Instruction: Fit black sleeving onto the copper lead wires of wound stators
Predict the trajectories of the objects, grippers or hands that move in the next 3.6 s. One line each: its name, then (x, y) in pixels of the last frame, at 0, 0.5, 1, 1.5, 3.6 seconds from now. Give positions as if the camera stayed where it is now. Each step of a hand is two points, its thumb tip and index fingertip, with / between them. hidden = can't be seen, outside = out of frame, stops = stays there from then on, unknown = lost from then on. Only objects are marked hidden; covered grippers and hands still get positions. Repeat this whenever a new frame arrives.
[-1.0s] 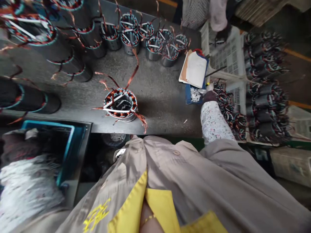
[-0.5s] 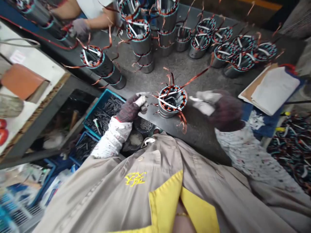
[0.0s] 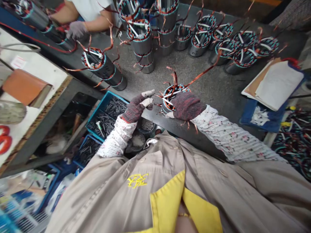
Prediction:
left hand: (155, 99)/(154, 93) (156, 98)/(157, 92) (160, 100)/(161, 92) (152, 102)/(154, 102) (158, 113)/(155, 114)

